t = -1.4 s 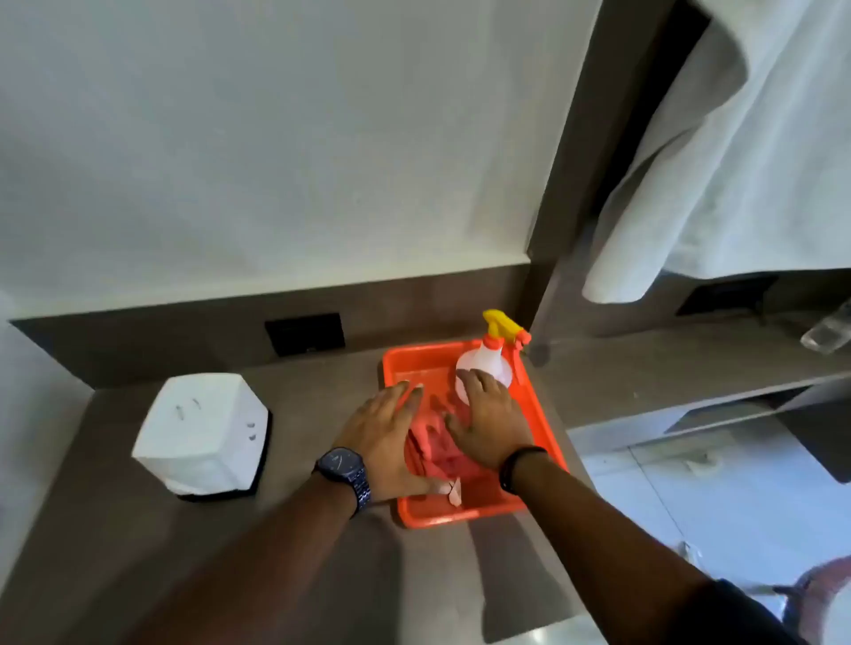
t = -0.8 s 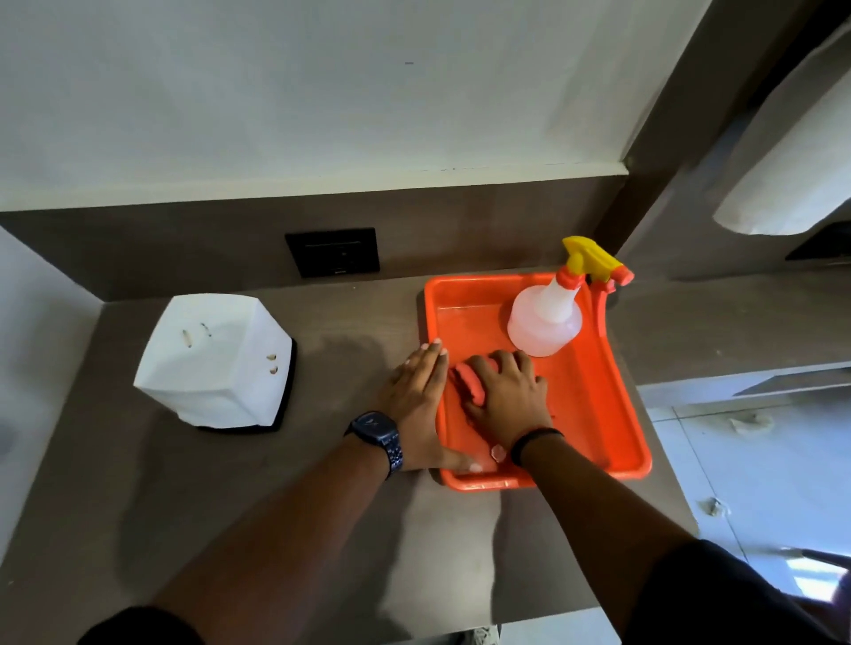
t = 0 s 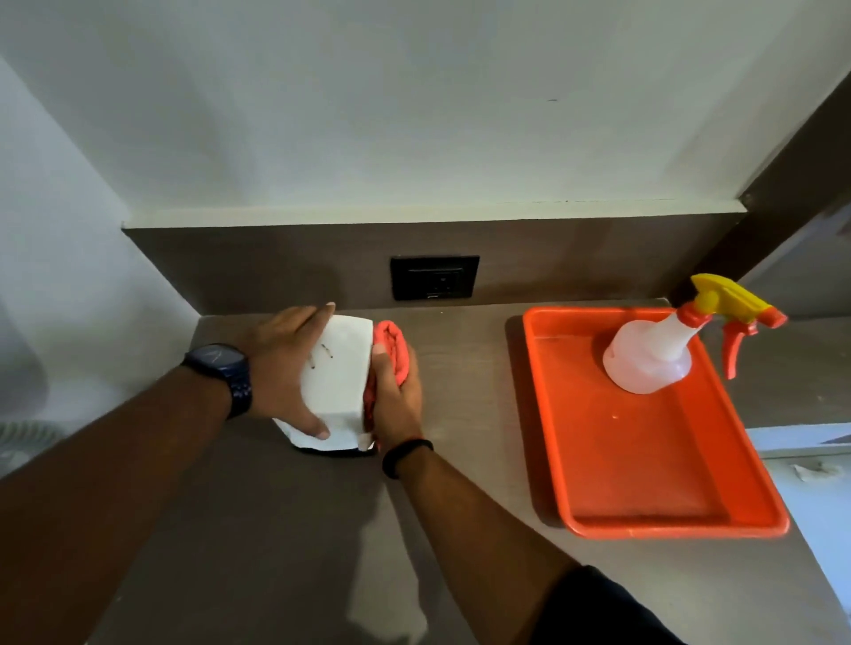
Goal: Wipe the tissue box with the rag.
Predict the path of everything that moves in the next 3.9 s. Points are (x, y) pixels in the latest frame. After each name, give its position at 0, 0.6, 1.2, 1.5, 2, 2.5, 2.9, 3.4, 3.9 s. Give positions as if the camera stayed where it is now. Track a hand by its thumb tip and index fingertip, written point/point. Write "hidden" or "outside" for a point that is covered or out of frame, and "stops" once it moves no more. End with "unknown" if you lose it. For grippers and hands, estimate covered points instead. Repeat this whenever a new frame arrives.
red-orange rag: (387, 362) (386, 363) (382, 379) (385, 343) (379, 338) (380, 347) (380, 399) (302, 337) (325, 344)
white tissue box with black base: (328, 384) (329, 384) (330, 383) (333, 383) (331, 385) (331, 385) (329, 387) (311, 403) (322, 393)
left hand: (327, 439)/(332, 302) (331, 436)/(334, 306) (332, 435)/(332, 308) (332, 433)/(331, 308) (332, 433)/(333, 308) (332, 432)/(332, 306) (337, 433)/(328, 305) (318, 427)/(262, 289) (329, 428)/(318, 316)
right hand: (370, 345)/(379, 327) (380, 345)/(381, 332) (381, 360)/(379, 347) (387, 324)/(380, 321) (384, 316)/(376, 308) (384, 322)/(383, 318) (387, 363)/(382, 362) (287, 345)/(299, 313) (322, 341)/(330, 308)

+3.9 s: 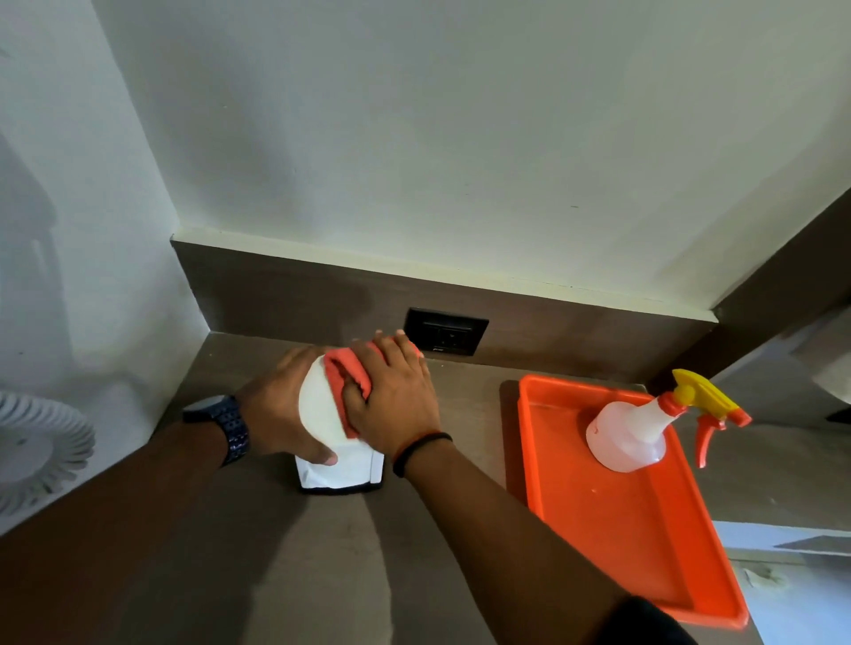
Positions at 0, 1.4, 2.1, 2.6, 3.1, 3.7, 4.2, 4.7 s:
red-orange rag: (352, 379) (470, 415) (447, 419) (398, 420) (397, 413) (395, 417) (400, 402) (401, 385)
white tissue box with black base: (335, 426) (379, 420) (362, 417) (352, 416) stops
left hand: (338, 461)/(339, 351) (421, 439)/(339, 334) (378, 461)/(355, 330) (355, 461)/(374, 347) (352, 459)/(368, 349) (354, 458)/(368, 350) (355, 460)/(375, 345) (351, 465)/(367, 358)
right hand: (344, 376)/(353, 346) (481, 387)/(486, 385) (451, 394)/(455, 382) (399, 406)/(408, 391) (400, 400)/(401, 386) (406, 401)/(398, 389) (412, 390)/(403, 380) (411, 364)/(404, 360)

